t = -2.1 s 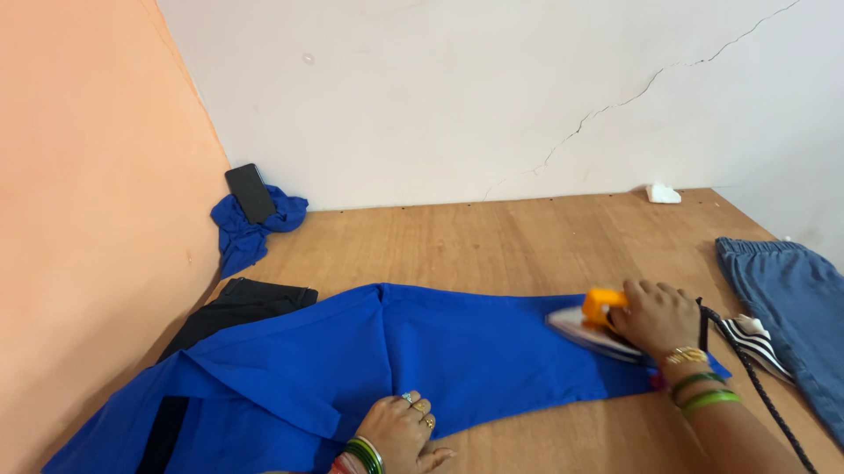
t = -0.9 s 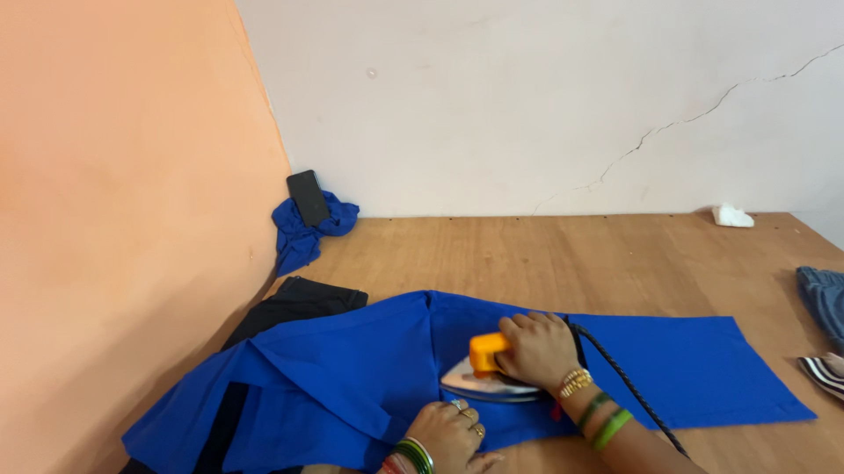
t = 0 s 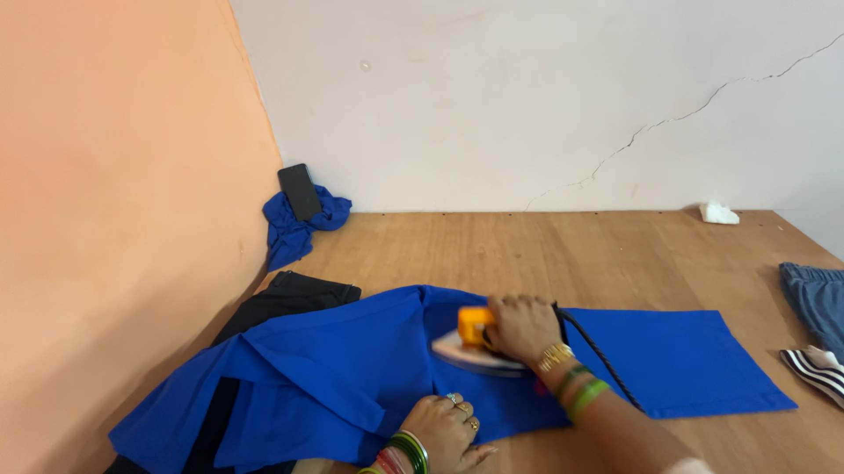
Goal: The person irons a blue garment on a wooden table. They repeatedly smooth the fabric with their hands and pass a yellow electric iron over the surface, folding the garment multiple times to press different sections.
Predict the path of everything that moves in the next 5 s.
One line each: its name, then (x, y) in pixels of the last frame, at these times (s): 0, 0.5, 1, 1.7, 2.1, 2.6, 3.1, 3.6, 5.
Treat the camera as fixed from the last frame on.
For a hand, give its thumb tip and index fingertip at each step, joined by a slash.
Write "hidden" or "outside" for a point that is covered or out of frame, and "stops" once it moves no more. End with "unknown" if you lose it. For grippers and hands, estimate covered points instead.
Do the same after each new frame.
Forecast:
blue trousers: (429, 362) (453, 356) (455, 354) (457, 354) (457, 354) (456, 353) (467, 367) (470, 375) (461, 360)
yellow electric iron: (488, 344) (539, 338) (620, 327) (656, 346) (627, 341) (568, 346) (586, 436) outside (642, 472)
left hand: (490, 452)/(463, 431) (487, 449)/(463, 431) (488, 446)/(461, 431) (481, 445)/(460, 429) (485, 446)/(462, 432) (482, 442)/(462, 429) (476, 438)/(459, 432) (468, 435)/(448, 433) (469, 449)/(468, 415)
right hand: (492, 321)/(500, 310) (544, 314)/(552, 307) (626, 309)/(638, 304) (666, 329)/(683, 321) (635, 323)/(651, 318) (574, 326)/(589, 317) (587, 407)/(602, 387) outside (625, 351)/(646, 318)

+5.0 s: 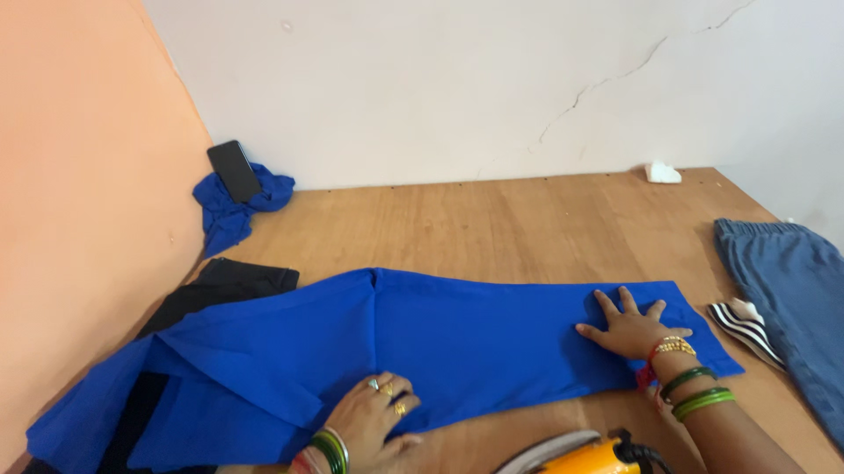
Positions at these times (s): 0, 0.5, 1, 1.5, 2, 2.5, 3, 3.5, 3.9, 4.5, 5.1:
blue trousers: (411, 348) (425, 337) (423, 341) (448, 292) (446, 352) (439, 350) (434, 350) (434, 343) (441, 338) (431, 344) (427, 341)
yellow electric iron: (578, 458) (578, 458) (578, 458) hidden hidden hidden hidden hidden hidden hidden outside
left hand: (415, 439)/(415, 404) (412, 428)/(415, 390) (148, 342)/(92, 362) (499, 349)/(521, 283) (368, 355)/(365, 323) (335, 343)/(322, 311) (316, 324)/(300, 305) (379, 279)/(370, 276) (431, 289)/(421, 271) (319, 328)/(297, 300) (424, 418)/(413, 365)
right hand: (577, 328)/(598, 294) (580, 298)/(604, 272) (580, 293)/(595, 272) (624, 259)/(590, 263) (684, 268)/(654, 262) (672, 307)/(660, 269) (649, 291)/(656, 275) (654, 290)/(643, 275) (494, 333)/(495, 291) (603, 293)/(631, 270) outside/(551, 473)

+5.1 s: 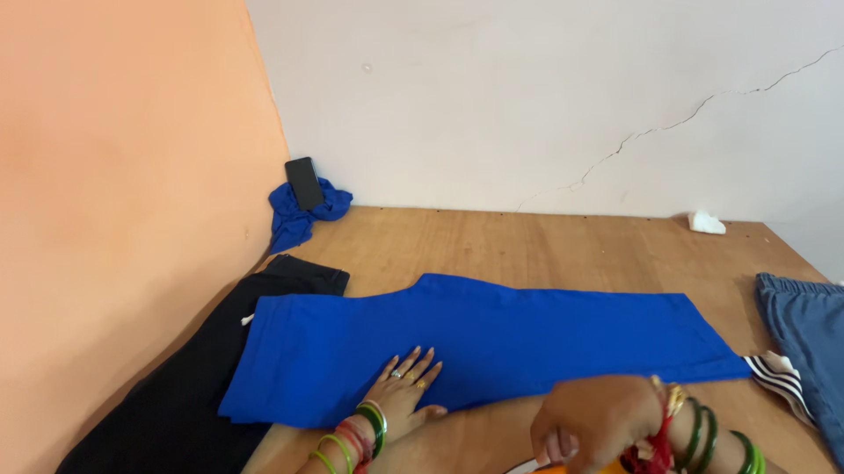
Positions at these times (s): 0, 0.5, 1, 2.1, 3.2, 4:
yellow electric iron: (551, 467) (540, 393) (465, 321) (555, 314) (630, 307) (667, 343)
left hand: (444, 410)/(437, 363) (420, 384)/(408, 344) (422, 385)/(408, 343) (435, 404)/(429, 355) stops
right hand: outside/(555, 463) (515, 361)/(512, 334) (458, 286)/(468, 280) (562, 284)/(574, 270) (633, 290)/(655, 271) (673, 313)/(686, 301)

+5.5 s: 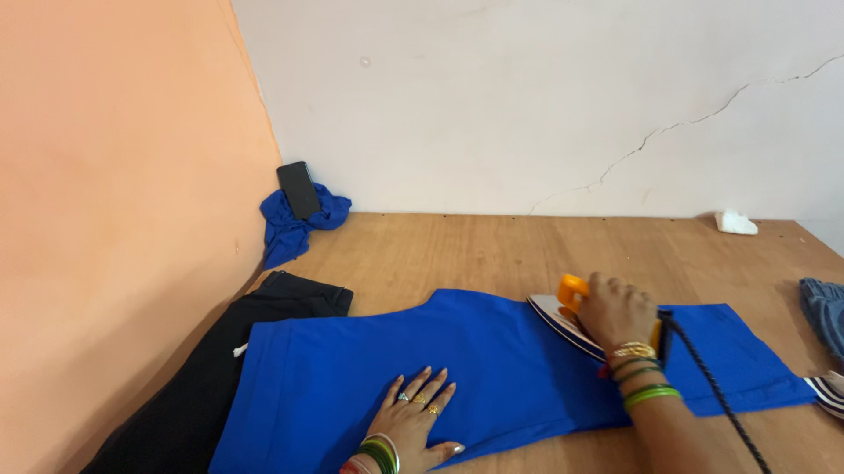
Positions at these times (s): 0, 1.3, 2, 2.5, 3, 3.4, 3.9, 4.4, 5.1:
yellow electric iron: (580, 320) (606, 342) (532, 388) (546, 356) (501, 351) (447, 342) (392, 395) (463, 412) (611, 382)
left hand: (460, 448)/(450, 384) (443, 429)/(426, 371) (434, 412)/(423, 370) (436, 419)/(420, 373) (417, 380)/(407, 353) (357, 356)/(357, 340) (315, 352)/(337, 332) (355, 358)/(355, 337) (450, 450)/(440, 389)
right hand: (588, 291)/(599, 291) (611, 320)/(619, 303) (541, 363)/(549, 351) (545, 339)/(568, 322) (503, 330)/(511, 313) (440, 329)/(451, 306) (386, 377)/(391, 351) (459, 407)/(471, 371) (611, 351)/(634, 338)

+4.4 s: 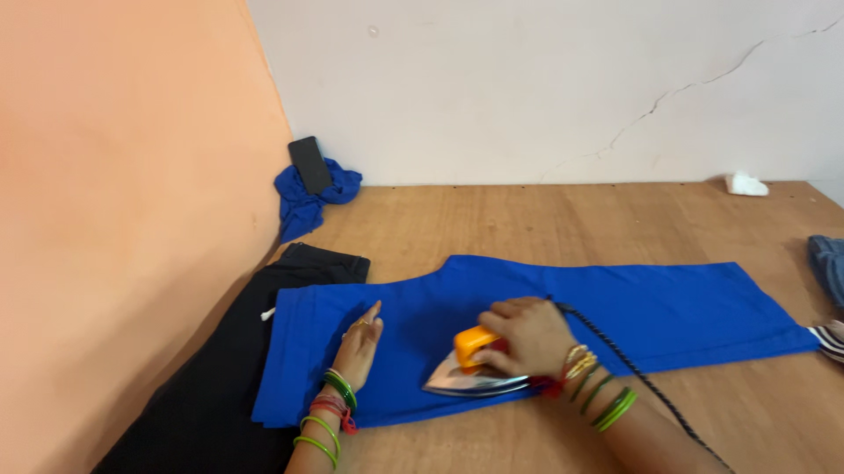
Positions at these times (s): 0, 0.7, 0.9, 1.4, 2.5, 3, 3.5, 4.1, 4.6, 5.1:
yellow electric iron: (483, 365) (619, 340) (551, 357) (688, 311) (715, 306) (665, 307) (630, 305) (541, 318) (543, 322) (615, 315)
left hand: (379, 321)/(377, 304) (469, 402)/(459, 349) (465, 406)/(459, 353) (467, 403)/(459, 352) (466, 409)/(457, 355) (456, 401)/(441, 350) (457, 398)/(443, 346) stops
right hand: (479, 360)/(489, 329) (619, 312)/(642, 300) (551, 338)/(567, 317) (690, 299)/(711, 274) (713, 285)/(724, 254) (675, 286)/(685, 270) (639, 286)/(650, 276) (548, 292)/(559, 278) (546, 303)/(556, 285) (625, 296)/(640, 288)

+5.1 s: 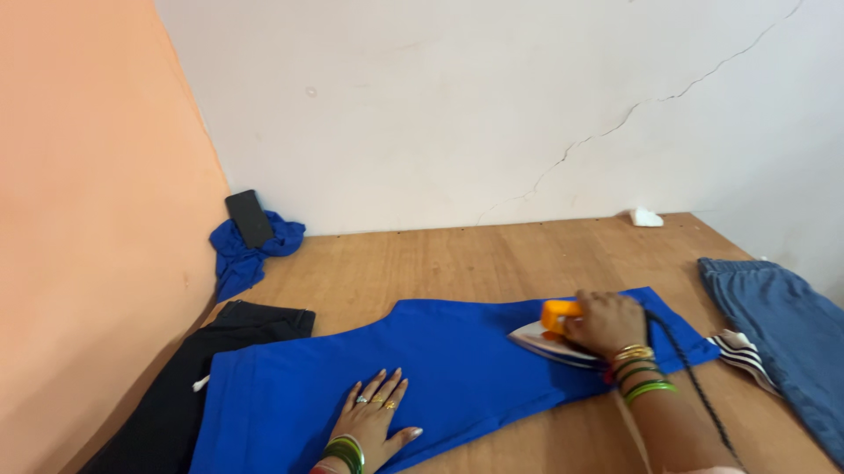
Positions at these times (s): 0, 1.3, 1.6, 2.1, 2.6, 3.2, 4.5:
yellow electric iron: (564, 336) (626, 317) (622, 309) (537, 327) (452, 314) (522, 315) (508, 396)
left hand: (419, 431)/(402, 380) (404, 426)/(393, 372) (402, 432)/(387, 382) (407, 431)/(390, 378) (415, 427)/(398, 375) (370, 394)/(344, 357) (365, 409)/(339, 368)
right hand: (571, 317)/(584, 308) (629, 297)/(641, 287) (616, 292)/(637, 282) (545, 307)/(553, 293) (446, 301)/(458, 286) (528, 301)/(533, 282) (515, 377)/(518, 355)

